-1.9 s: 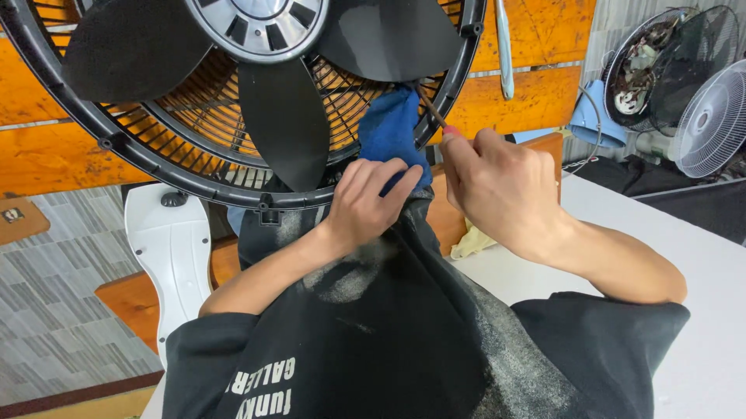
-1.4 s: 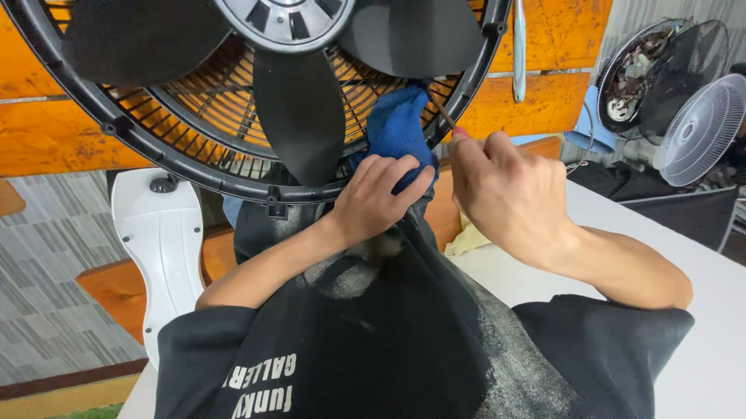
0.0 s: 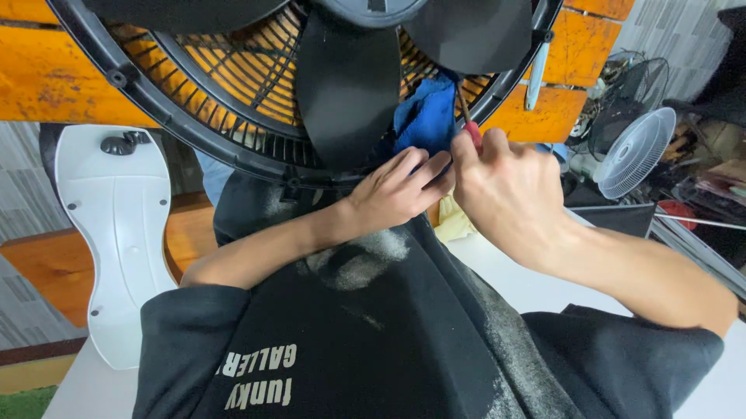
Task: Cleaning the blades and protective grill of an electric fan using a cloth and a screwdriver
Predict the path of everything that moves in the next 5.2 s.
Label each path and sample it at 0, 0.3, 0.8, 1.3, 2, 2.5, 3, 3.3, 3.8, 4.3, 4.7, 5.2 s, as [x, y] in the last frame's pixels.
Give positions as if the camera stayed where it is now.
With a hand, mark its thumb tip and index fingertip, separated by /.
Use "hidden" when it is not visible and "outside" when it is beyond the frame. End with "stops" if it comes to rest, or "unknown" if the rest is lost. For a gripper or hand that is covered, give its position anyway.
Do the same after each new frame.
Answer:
blue cloth: [428, 116] [424, 119] [422, 136] [426, 130] [419, 127] [449, 171] [512, 196] [402, 211] [306, 195] [244, 169] [214, 246] [262, 238]
red-handled screwdriver: [471, 128] [470, 127] [469, 161] [464, 154] [458, 153] [589, 255] [581, 203] [636, 108] [517, 75] [385, 200] [422, 169] [472, 169]
black electric fan with blades and grill: [326, 52] [326, 52] [326, 52] [326, 52] [326, 52] [326, 52] [326, 52] [326, 52] outside [323, 55] [339, 62] [339, 62]
left hand: [442, 183]/[455, 172] [442, 185]/[452, 175] [448, 181]/[446, 177] [450, 177]/[441, 181] [440, 177]/[448, 172] [438, 197]/[451, 188] [434, 298]/[415, 278] [405, 237]/[402, 244] [341, 193]/[353, 172] [182, 195]/[195, 172] [201, 258]/[189, 239] [275, 258]/[276, 238]
right hand: [473, 151]/[474, 149] [462, 154]/[470, 153] [470, 166]/[486, 187] [478, 167]/[476, 182] [474, 176]/[470, 181] [593, 266]/[598, 268] [595, 211]/[596, 220] [645, 123]/[636, 106] [532, 95]/[512, 78] [410, 206]/[400, 196] [434, 179]/[438, 165] [488, 173]/[494, 168]

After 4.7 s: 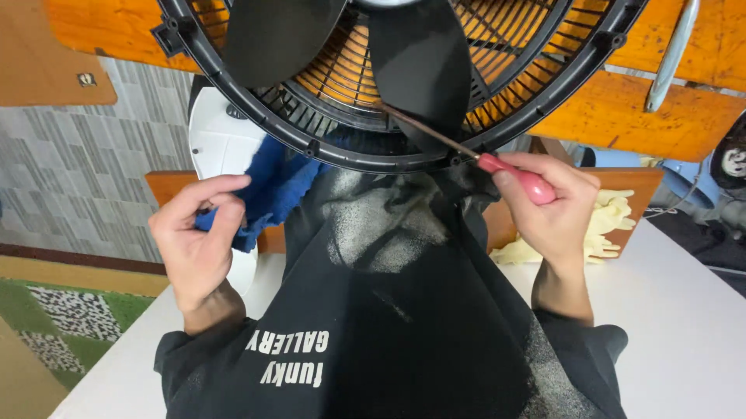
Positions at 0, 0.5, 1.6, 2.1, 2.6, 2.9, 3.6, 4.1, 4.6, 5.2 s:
blue cloth: [266, 192] [298, 188] [624, 151] [657, 150] [534, 153] [600, 194] [525, 164] [505, 138] [512, 124] [510, 150]
red-handled screwdriver: [480, 159] [541, 168] [617, 260] [690, 269] [693, 298] [691, 269] [548, 163] [543, 130] [563, 118] [497, 151]
left hand: [252, 199]/[247, 180] [308, 210]/[310, 191] [613, 114]/[660, 135] [727, 275]/outside [689, 276]/[693, 258] [615, 222]/[629, 188] [502, 142]/[548, 138] [469, 142]/[514, 142] [472, 143]/[498, 135] [491, 164]/[528, 161]
right hand: [493, 172]/[499, 157] [560, 175]/[569, 170] [638, 280]/[660, 270] [717, 289]/[703, 286] [726, 324]/[721, 313] [710, 284]/[705, 275] [553, 172]/[559, 174] [555, 142]/[568, 141] [574, 124]/[583, 127] [512, 158]/[517, 163]

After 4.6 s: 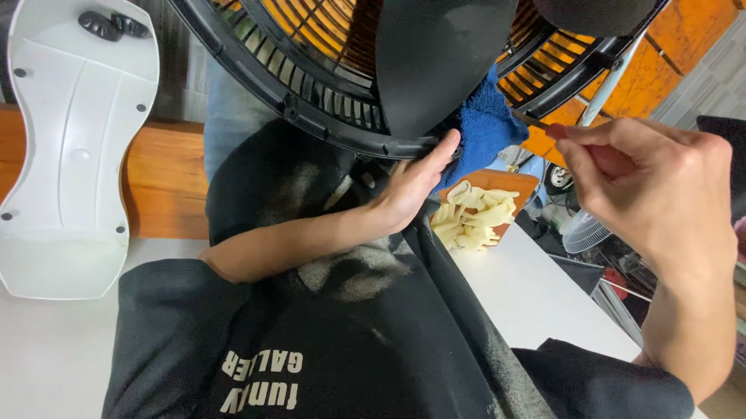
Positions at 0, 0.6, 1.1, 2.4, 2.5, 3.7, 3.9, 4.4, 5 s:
blue cloth: [486, 126] [480, 151] [453, 146] [433, 143] [432, 138] [418, 151] [426, 153] [411, 163] [403, 157]
red-handled screwdriver: [555, 132] [498, 153] [462, 158] [412, 159] [401, 162] [423, 161] [446, 162] [415, 160] [409, 158]
left hand: [455, 139]/[461, 133] [466, 162]/[490, 163] [453, 154]/[475, 151] [426, 179]/[448, 175] [429, 189]/[441, 176] [421, 184]/[420, 200] [423, 185]/[410, 204] [389, 145]/[428, 149] [395, 149]/[365, 186]
right hand: [564, 139]/[571, 143] [514, 163]/[518, 169] [476, 171]/[493, 184] [424, 176]/[441, 191] [417, 178]/[443, 208] [434, 179]/[446, 184] [453, 176]/[464, 183] [421, 178]/[436, 180] [420, 181]/[429, 182]

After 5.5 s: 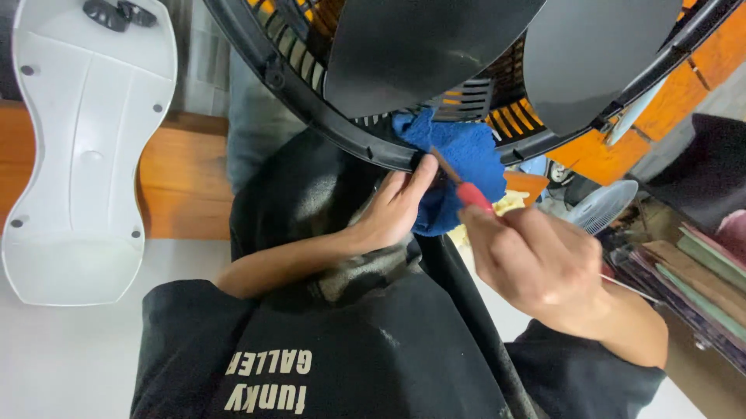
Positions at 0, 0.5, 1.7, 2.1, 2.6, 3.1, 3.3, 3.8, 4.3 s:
blue cloth: [460, 165] [463, 164] [517, 214] [446, 183] [360, 171] [353, 177] [386, 211] [383, 235] [460, 211]
red-handled screwdriver: [465, 190] [489, 199] [575, 262] [546, 243] [521, 226] [530, 238] [497, 256] [480, 260] [518, 255]
black electric fan with blades and grill: [466, 52] [466, 52] [466, 52] [468, 16] [452, 5] outside stops
left hand: [431, 157]/[423, 195] [428, 154]/[445, 172] [474, 232]/[464, 232] [402, 146]/[400, 183] [295, 104]/[318, 136] [374, 205]/[372, 190] [434, 266]/[439, 255] [458, 272]/[467, 257] [444, 270]/[433, 241]
right hand: [472, 199]/[493, 222] [489, 209]/[513, 236] [594, 272]/[594, 268] [565, 253]/[571, 249] [540, 237]/[547, 226] [551, 254]/[555, 246] [516, 270]/[527, 266] [495, 274]/[509, 269] [538, 269]/[527, 261]

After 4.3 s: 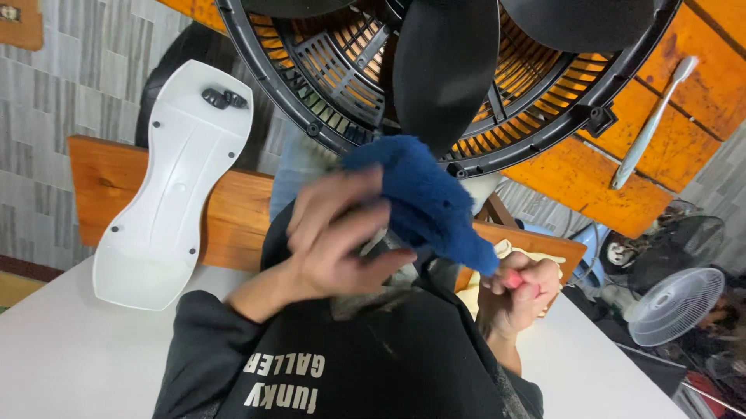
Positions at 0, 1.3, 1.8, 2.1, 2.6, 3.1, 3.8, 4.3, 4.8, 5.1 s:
blue cloth: [420, 198] [388, 160] [384, 152] [382, 152] [384, 156] [391, 153] [386, 146] [378, 143] [382, 152] [390, 160]
red-handled screwdriver: [508, 277] [403, 176] [401, 180] [432, 169] [415, 167] [436, 191] [437, 191] [420, 188] [423, 190] [432, 189]
left hand: [409, 251]/[396, 220] [374, 154]/[375, 139] [381, 158]/[368, 183] [382, 159]/[343, 187] [382, 170]/[357, 186] [388, 163]/[390, 144] [391, 165]/[387, 156] [382, 163]/[366, 168] [374, 165]/[350, 164] [373, 171]/[379, 158]
right hand: [525, 289]/[520, 287] [407, 183]/[415, 197] [404, 198]/[413, 205] [436, 185]/[447, 193] [423, 188]/[429, 192] [441, 200]/[445, 211] [445, 205]/[448, 212] [426, 201]/[439, 224] [430, 205]/[434, 214] [437, 204]/[446, 208]

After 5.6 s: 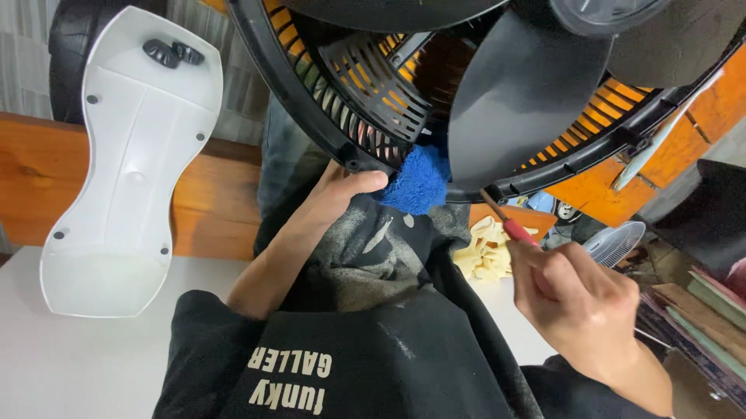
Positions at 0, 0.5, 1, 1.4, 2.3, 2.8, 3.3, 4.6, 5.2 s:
blue cloth: [416, 180] [410, 172] [402, 199] [483, 290] [366, 198] [338, 244] [278, 195] [557, 300] [480, 216]
red-handled screwdriver: [512, 226] [494, 210] [589, 287] [597, 276] [549, 254] [537, 271] [518, 263] [592, 314] [566, 226]
black electric fan with blades and grill: [490, 68] [490, 68] [490, 68] [490, 68] [480, 64] [496, 46] stops
left hand: [385, 179]/[389, 140] [379, 174]/[382, 134] [416, 240]/[388, 235] [475, 333]/[475, 318] [371, 197]/[370, 193] [321, 265]/[348, 235] [240, 229]/[226, 223] [521, 333]/[553, 258] [462, 217]/[472, 239]
right hand: [516, 234]/[550, 284] [498, 234]/[530, 262] [605, 302]/[618, 309] [615, 286]/[626, 286] [564, 267]/[579, 269] [551, 281]/[571, 273] [530, 273]/[548, 264] [615, 317]/[605, 315] [581, 242]/[605, 242]

